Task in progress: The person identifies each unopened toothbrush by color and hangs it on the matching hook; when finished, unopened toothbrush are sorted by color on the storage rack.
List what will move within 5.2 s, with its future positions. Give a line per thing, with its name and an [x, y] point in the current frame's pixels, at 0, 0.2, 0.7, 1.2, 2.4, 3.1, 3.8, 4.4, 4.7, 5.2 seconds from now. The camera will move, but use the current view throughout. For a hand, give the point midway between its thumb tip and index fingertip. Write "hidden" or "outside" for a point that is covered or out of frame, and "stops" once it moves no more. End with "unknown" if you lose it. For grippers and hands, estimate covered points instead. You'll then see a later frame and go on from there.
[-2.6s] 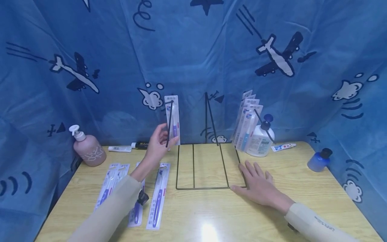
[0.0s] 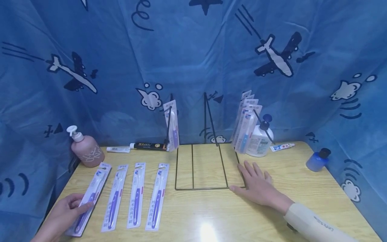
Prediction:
packaged purple toothbrush: [91, 197] [90, 194] [107, 181] [130, 176] [166, 167] [172, 135] [172, 130] stops
left hand: [96, 196] [97, 191] [113, 181] [133, 178] [165, 173] [173, 142] [174, 136] [152, 148] [138, 156] [119, 177]

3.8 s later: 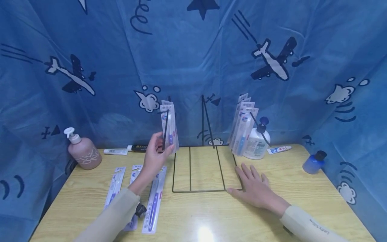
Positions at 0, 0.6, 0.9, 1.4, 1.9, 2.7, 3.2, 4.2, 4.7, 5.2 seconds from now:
packaged purple toothbrush: [114, 192] [114, 192] [114, 192] [114, 192] [113, 199] [111, 203] [114, 200] [141, 185] [159, 183] [164, 168]
left hand: [171, 138] [150, 150] [136, 158] [116, 179] [114, 194] [117, 196] [117, 196] [141, 188] [157, 189] [163, 173]

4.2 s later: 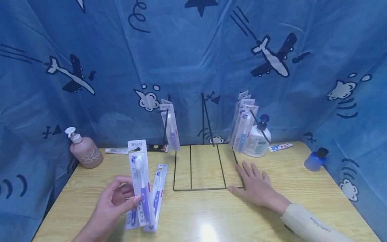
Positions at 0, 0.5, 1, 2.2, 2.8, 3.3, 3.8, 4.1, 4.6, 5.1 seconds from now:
packaged purple toothbrush: [141, 184] [159, 181] [164, 166] [168, 131] stops
packaged purple toothbrush: [132, 215] [132, 215] [132, 215] [132, 215] [132, 215] [132, 215] [128, 198] [122, 199] [122, 189] [130, 178]
left hand: [142, 187] [157, 187] [163, 172] [167, 141] [144, 163] [137, 183] [133, 192] [130, 195] [130, 188] [138, 182]

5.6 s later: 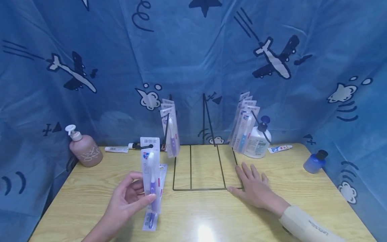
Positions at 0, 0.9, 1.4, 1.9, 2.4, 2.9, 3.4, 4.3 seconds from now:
packaged purple toothbrush: [151, 175] [167, 159] [170, 139] [170, 134] [170, 137] stops
packaged purple toothbrush: [151, 219] [151, 219] [151, 219] [151, 219] [151, 219] [151, 219] [154, 201] [164, 191]
left hand: [154, 184] [169, 167] [171, 150] [168, 149] [160, 173] [155, 192] [151, 204] [164, 209]

